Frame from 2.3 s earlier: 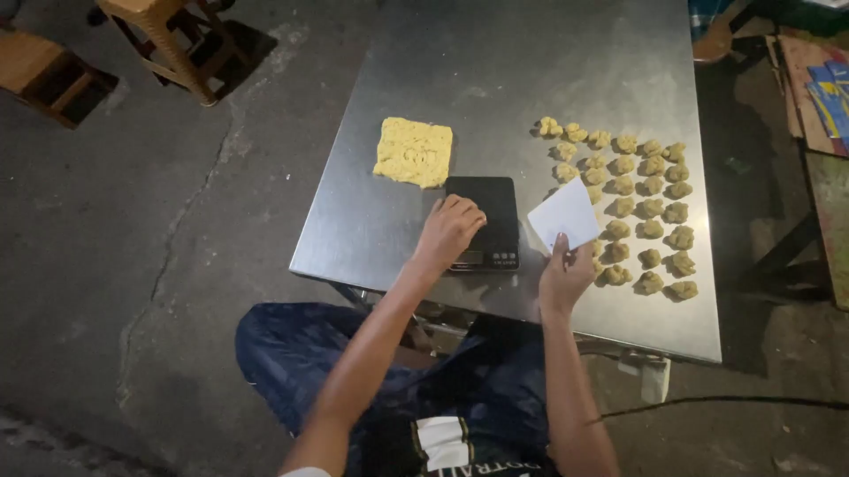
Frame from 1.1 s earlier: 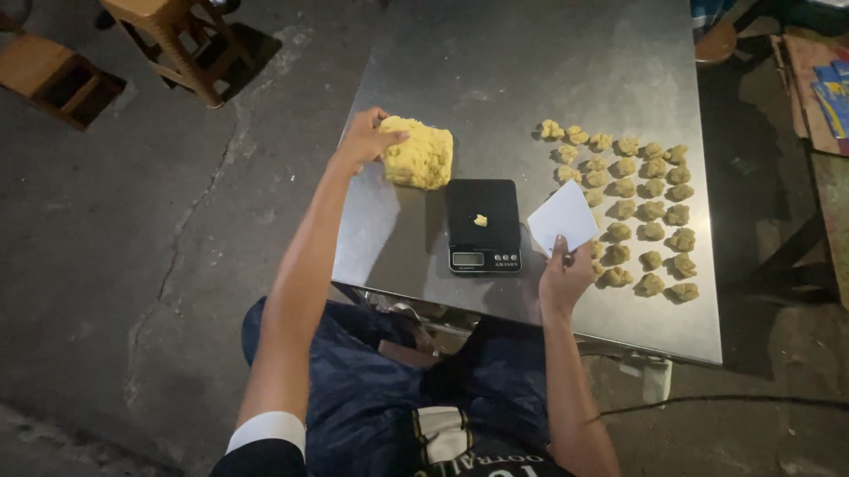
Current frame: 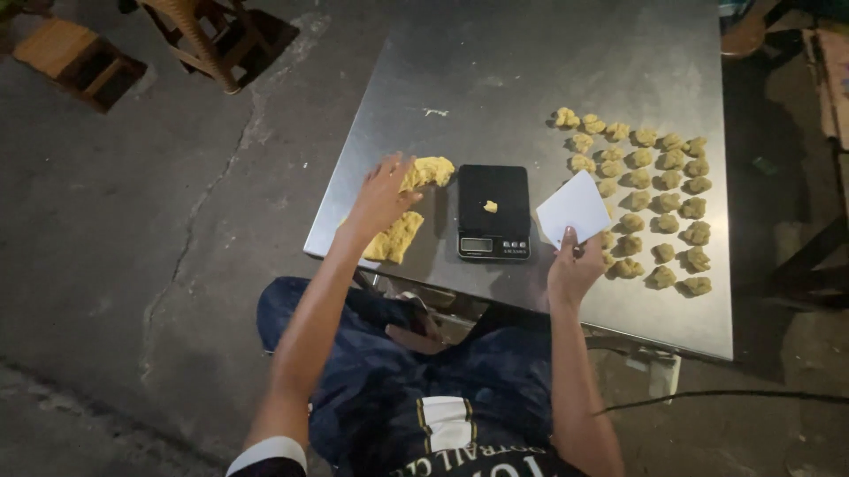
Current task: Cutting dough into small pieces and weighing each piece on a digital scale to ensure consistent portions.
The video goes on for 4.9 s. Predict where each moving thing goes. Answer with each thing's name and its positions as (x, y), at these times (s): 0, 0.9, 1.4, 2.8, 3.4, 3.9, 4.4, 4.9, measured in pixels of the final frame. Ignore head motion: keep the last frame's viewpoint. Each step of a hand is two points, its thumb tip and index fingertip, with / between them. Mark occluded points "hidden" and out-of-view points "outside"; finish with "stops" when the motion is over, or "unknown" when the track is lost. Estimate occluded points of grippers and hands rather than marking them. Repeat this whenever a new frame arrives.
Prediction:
large flat slab of yellow dough: (389, 236) (389, 236) (389, 236) (381, 163) stops
long strip of yellow dough: (423, 174) (427, 149) (461, 126) (453, 133) (453, 133) (455, 126) (399, 198) (404, 208)
left hand: (419, 195)/(413, 159) (414, 141)/(406, 139) (458, 123)/(453, 121) (408, 128)/(398, 123) (424, 143)/(417, 121) (452, 135)/(445, 131) (413, 207)/(408, 184) (406, 209)/(427, 201)

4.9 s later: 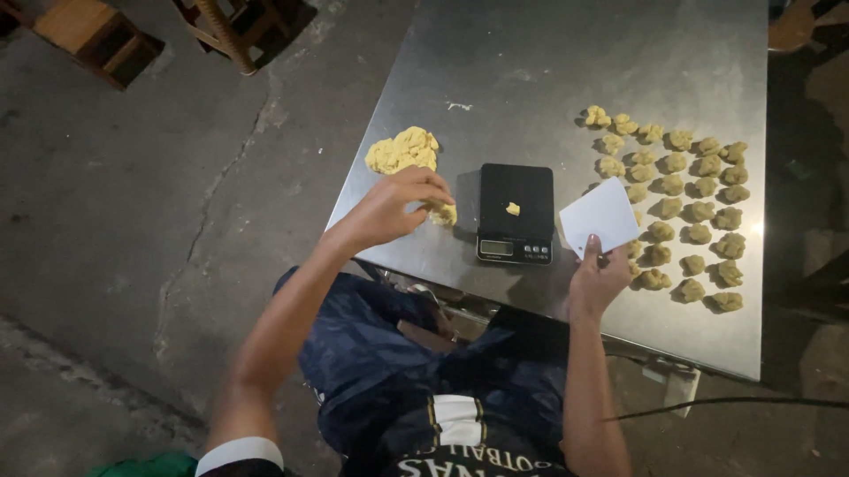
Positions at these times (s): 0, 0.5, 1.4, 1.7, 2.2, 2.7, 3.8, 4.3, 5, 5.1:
long strip of yellow dough: (427, 209) (408, 230) (397, 219) (399, 221) (399, 220) (406, 220) stops
left hand: (429, 210)/(452, 203) (392, 247)/(397, 219) (445, 188)/(437, 211) (440, 192)/(437, 206) (431, 198)/(436, 210) (424, 196)/(427, 203) (408, 220)/(399, 226) (425, 248)/(415, 218) (406, 240)/(402, 201) (399, 233)/(392, 206)

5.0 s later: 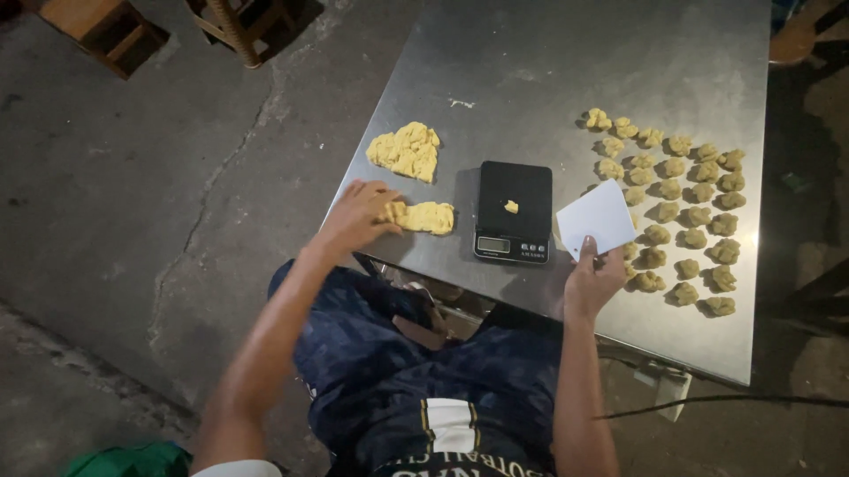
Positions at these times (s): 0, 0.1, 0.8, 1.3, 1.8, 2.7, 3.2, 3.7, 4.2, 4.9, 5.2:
left hand: (404, 234)/(401, 194) (397, 227)/(390, 199) (368, 215)/(363, 205) (444, 234)/(446, 199) (457, 224)/(462, 212) (443, 233)/(428, 198) (429, 234)/(424, 200) (433, 232)/(428, 206) (406, 227)/(410, 213) (376, 221)/(375, 206) (368, 218)/(366, 204)

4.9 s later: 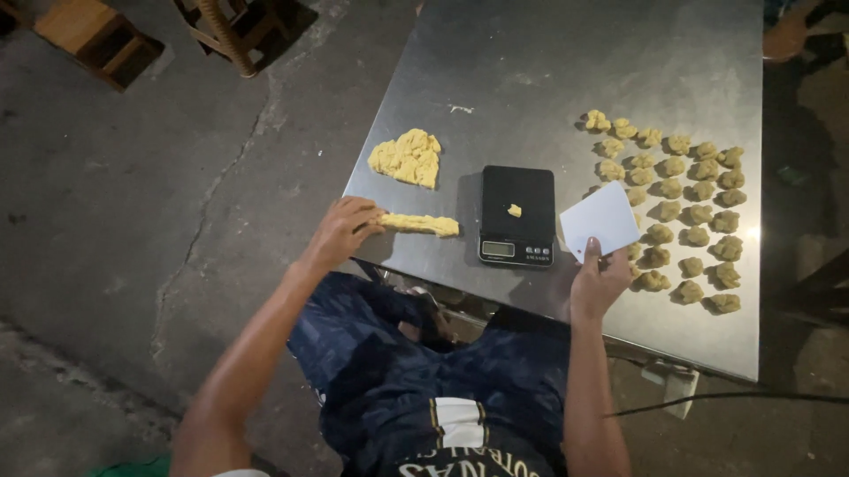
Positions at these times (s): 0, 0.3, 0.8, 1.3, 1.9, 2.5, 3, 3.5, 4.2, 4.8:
long strip of yellow dough: (410, 223) (408, 223) (400, 224) (398, 225) (394, 227) (395, 227) (391, 229) (391, 229) (394, 227) (398, 225)
left hand: (383, 229)/(382, 215) (375, 227)/(373, 213) (360, 228)/(355, 219) (353, 246)/(351, 231) (354, 257)/(325, 226) (354, 248)/(339, 227) (339, 243)/(331, 220) (374, 252)/(338, 223) (390, 237)/(355, 221) (407, 234)/(377, 214)

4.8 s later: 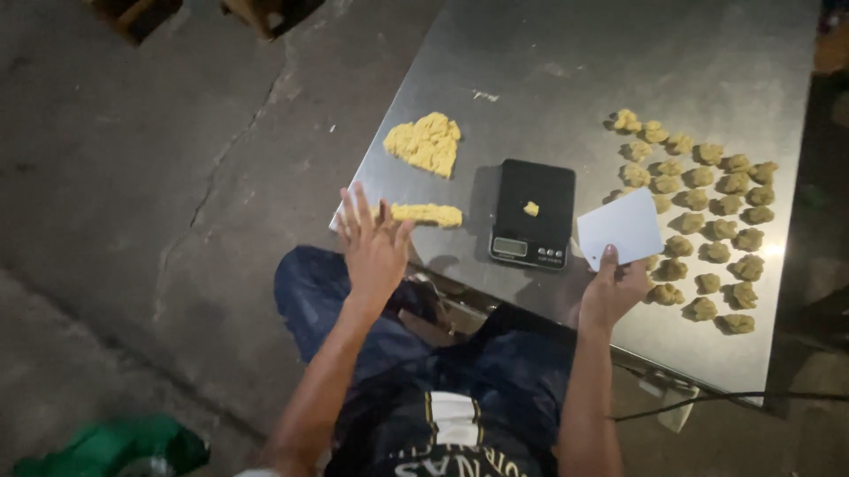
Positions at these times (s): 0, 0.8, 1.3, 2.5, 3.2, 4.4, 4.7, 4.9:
left hand: (414, 223)/(385, 200) (317, 192)/(365, 155) (372, 187)/(394, 157) (460, 195)/(476, 175) (412, 191)/(444, 159) (357, 207)/(351, 175) (371, 230)/(364, 207) (365, 226)/(359, 212)

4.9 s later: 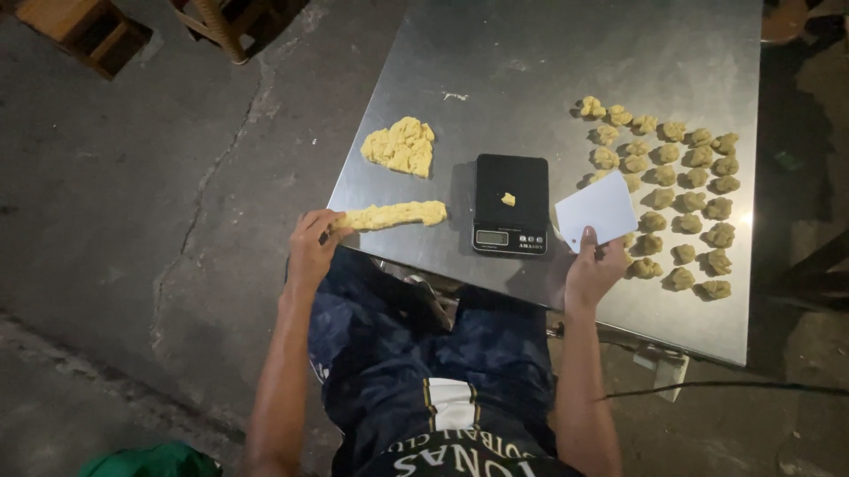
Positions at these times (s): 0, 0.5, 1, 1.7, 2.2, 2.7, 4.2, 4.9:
white plastic dough scraper: (594, 211) (596, 212) (597, 212) (595, 210) (595, 210) (604, 213) (625, 211) (408, 201)
left hand: (350, 229)/(343, 216) (340, 226)/(338, 219) (342, 226)/(340, 221) (333, 233)/(334, 225) (435, 233)/(432, 203) (458, 221)/(445, 191) (420, 228)/(402, 202) (384, 242)/(365, 210)
right hand: (594, 226)/(595, 227) (593, 226)/(595, 229) (596, 230)/(600, 227) (593, 228)/(594, 228) (594, 227)/(596, 228) (600, 230)/(602, 228) (617, 222)/(622, 221) (436, 212)/(425, 189)

